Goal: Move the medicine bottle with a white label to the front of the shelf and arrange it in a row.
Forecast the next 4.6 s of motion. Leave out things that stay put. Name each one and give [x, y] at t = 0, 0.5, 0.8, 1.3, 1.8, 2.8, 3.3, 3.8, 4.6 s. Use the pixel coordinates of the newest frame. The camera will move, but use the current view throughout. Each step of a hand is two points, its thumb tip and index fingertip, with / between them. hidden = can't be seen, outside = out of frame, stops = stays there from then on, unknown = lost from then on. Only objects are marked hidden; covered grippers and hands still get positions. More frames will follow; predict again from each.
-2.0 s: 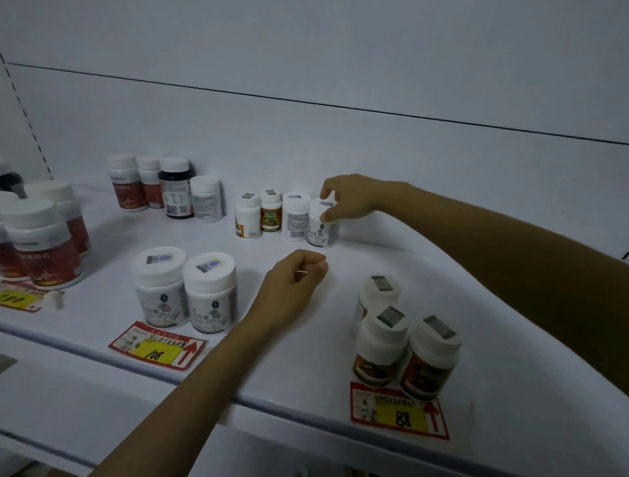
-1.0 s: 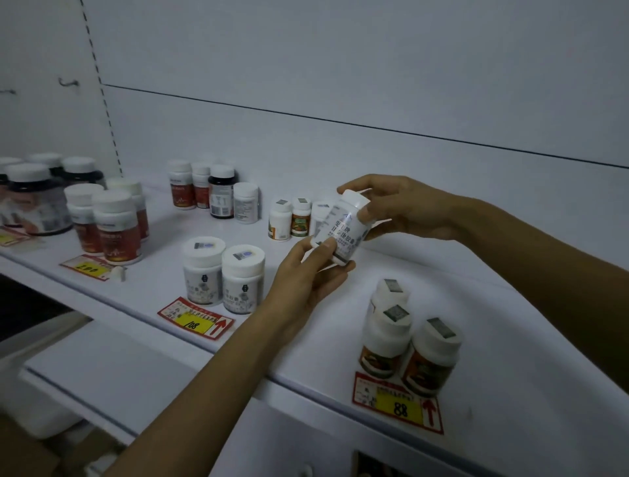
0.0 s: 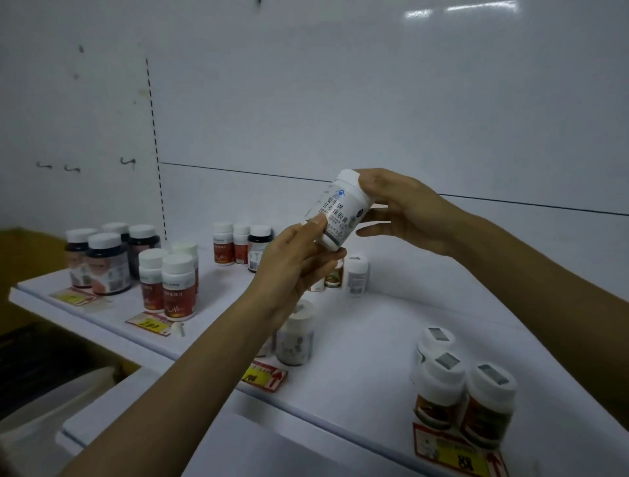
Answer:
white-label medicine bottle: [339, 209] [295, 271] [283, 292] stops
white-label medicine bottle: [357, 274] [357, 274] [357, 274] [357, 274] [357, 274] [338, 274] [215, 242] [186, 250] [232, 263]
left hand: [320, 217]/[329, 221] [250, 269]/[260, 262] [262, 320]/[262, 294] [257, 323]/[265, 295] [252, 323]/[265, 292] [241, 297]/[258, 277] [224, 277]/[213, 234] [183, 272]/[195, 255] [227, 296]/[214, 255]
right hand: [359, 181]/[344, 184] [291, 251]/[295, 239] [276, 289]/[280, 277] [273, 283]/[283, 276] [305, 270]/[307, 285] [328, 261]/[337, 244] [206, 208]/[228, 195] [203, 255]/[217, 240] [233, 250]/[256, 236]

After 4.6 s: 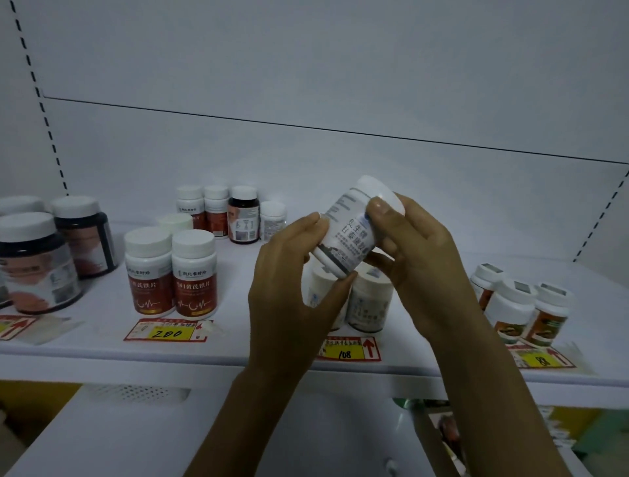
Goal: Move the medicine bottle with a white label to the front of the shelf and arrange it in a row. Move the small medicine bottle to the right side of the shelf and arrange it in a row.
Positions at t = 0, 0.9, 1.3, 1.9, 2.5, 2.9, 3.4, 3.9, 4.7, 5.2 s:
white-label medicine bottle: [356, 226] [370, 256] [365, 258] [367, 266] stops
small orange-label bottle: hidden hidden hidden [321, 230] [282, 212] [316, 180] [448, 167] [482, 203] [509, 276] [520, 279]
left hand: [355, 267]/[313, 219] [362, 308]/[314, 240] [362, 298]/[333, 248] [297, 256]/[280, 239] [272, 231]/[251, 208] [311, 193]/[294, 169] [453, 185]/[431, 169] [484, 234]/[452, 217] [517, 267]/[498, 271] [501, 271]/[509, 272]
right hand: [382, 207]/[362, 190] [380, 248]/[376, 238] [380, 252]/[358, 256] [313, 222]/[322, 206] [292, 205]/[281, 191] [336, 173]/[315, 152] [448, 139]/[428, 147] [480, 184]/[471, 176] [509, 269]/[501, 268] [523, 270]/[512, 271]

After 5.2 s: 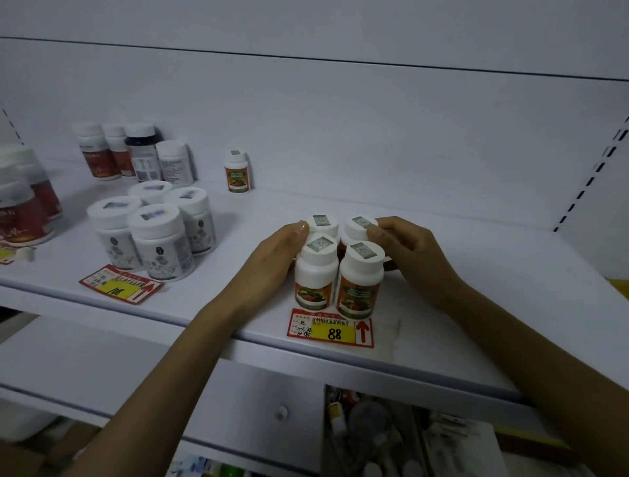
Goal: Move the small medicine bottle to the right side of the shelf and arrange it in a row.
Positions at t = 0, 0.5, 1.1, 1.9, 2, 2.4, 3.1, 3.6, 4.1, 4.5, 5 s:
small orange-label bottle: [237, 171] [237, 171] [237, 171] [210, 131] [203, 122] [175, 97] [171, 83] [260, 80] [350, 154] [322, 210] [327, 210]
left hand: [305, 223]/[324, 225] [287, 140]/[289, 131] [181, 124]/[184, 116] [194, 129]/[201, 112] [189, 127]/[196, 113] [147, 86]/[178, 101] [157, 81]/[179, 88] [255, 76]/[270, 82] [341, 177]/[330, 156] [319, 211]/[309, 197] [315, 209]/[305, 198]
right hand: [372, 227]/[362, 228] [303, 147]/[307, 144] [211, 145]/[223, 127] [200, 108]/[201, 104] [193, 99]/[191, 96] [164, 51]/[183, 79] [178, 45]/[184, 59] [276, 39]/[275, 58] [360, 127]/[360, 129] [322, 209]/[325, 204] [326, 192]/[322, 194]

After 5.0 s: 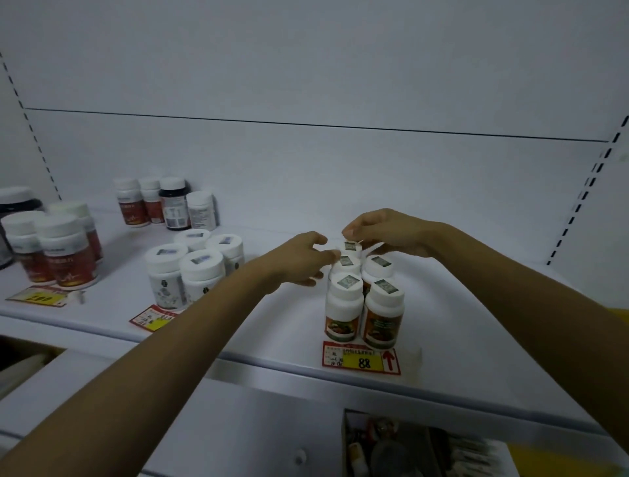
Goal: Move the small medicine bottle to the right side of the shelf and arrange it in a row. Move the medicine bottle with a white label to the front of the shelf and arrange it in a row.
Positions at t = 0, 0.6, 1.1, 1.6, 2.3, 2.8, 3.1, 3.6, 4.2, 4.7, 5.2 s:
small orange-label bottle: [351, 252] [337, 261] stops
white-label medicine bottle: [201, 210] [201, 210] [201, 210] [202, 209] [162, 167] outside outside outside outside outside [193, 194]
left hand: [340, 251]/[328, 241] [166, 189]/[170, 160] outside/[4, 158] [69, 179]/[89, 160] [22, 123]/[48, 110] outside outside outside outside outside [152, 218]/[166, 203]
right hand: [347, 236]/[342, 237] [196, 178]/[206, 169] [54, 176]/[84, 165] [168, 196]/[187, 182] [122, 139]/[146, 141] outside outside outside outside outside [181, 180]/[192, 171]

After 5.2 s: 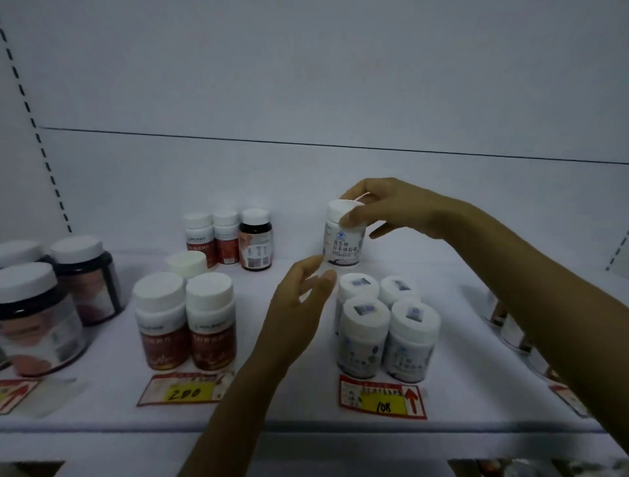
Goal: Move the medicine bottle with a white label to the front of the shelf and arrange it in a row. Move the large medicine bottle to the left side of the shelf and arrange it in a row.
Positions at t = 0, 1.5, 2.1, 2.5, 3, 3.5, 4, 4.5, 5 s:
white-label medicine bottle: [344, 233] [346, 272] [346, 272] [346, 272] [346, 272] [346, 272] hidden hidden hidden
large dark bottle with pink label: [255, 240] [255, 240] [255, 240] [253, 239] [256, 224] [202, 151] [110, 226] outside outside
left hand: [331, 269]/[324, 247] [343, 275]/[350, 260] [318, 206]/[301, 187] [213, 220]/[211, 194] [193, 208]/[202, 188] [192, 193]/[199, 161] [74, 283]/[72, 242] outside outside
right hand: [344, 220]/[343, 207] [421, 259]/[382, 272] [303, 213]/[307, 216] [236, 221]/[252, 200] [235, 194]/[252, 187] [186, 84]/[185, 65] [114, 151]/[107, 146] [20, 140]/[33, 153] outside

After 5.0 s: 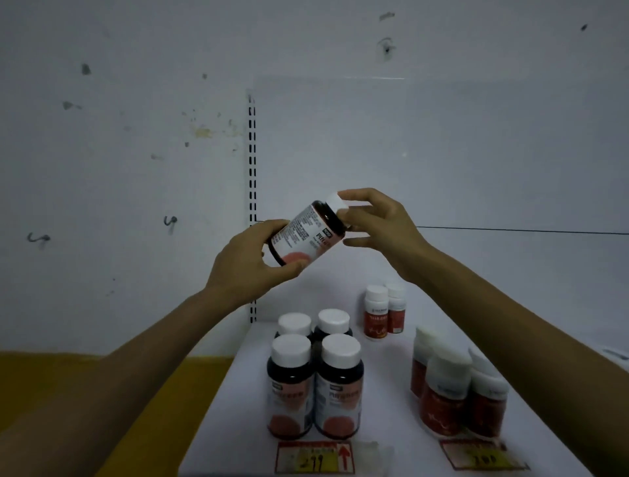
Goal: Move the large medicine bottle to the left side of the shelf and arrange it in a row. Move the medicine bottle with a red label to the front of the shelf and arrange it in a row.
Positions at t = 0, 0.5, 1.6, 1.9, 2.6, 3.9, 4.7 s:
large dark bottle with pink label: [309, 233] [281, 291] [285, 319] [292, 319] [295, 318] [295, 318] hidden
red-label medicine bottle: [375, 313] [375, 313] [375, 313] [375, 313] [375, 313] [376, 313] [429, 273]
left hand: [307, 260]/[294, 221] [291, 318]/[284, 292] [272, 309]/[294, 312] [271, 309]/[298, 311] [271, 311]/[302, 314] [367, 286]/[361, 260] [448, 286]/[437, 270]
right hand: [342, 211]/[338, 197] [288, 272]/[296, 263] [278, 308]/[291, 306] [304, 284]/[313, 290] [366, 340]/[352, 362] [374, 302]/[365, 283] [436, 246]/[421, 243]

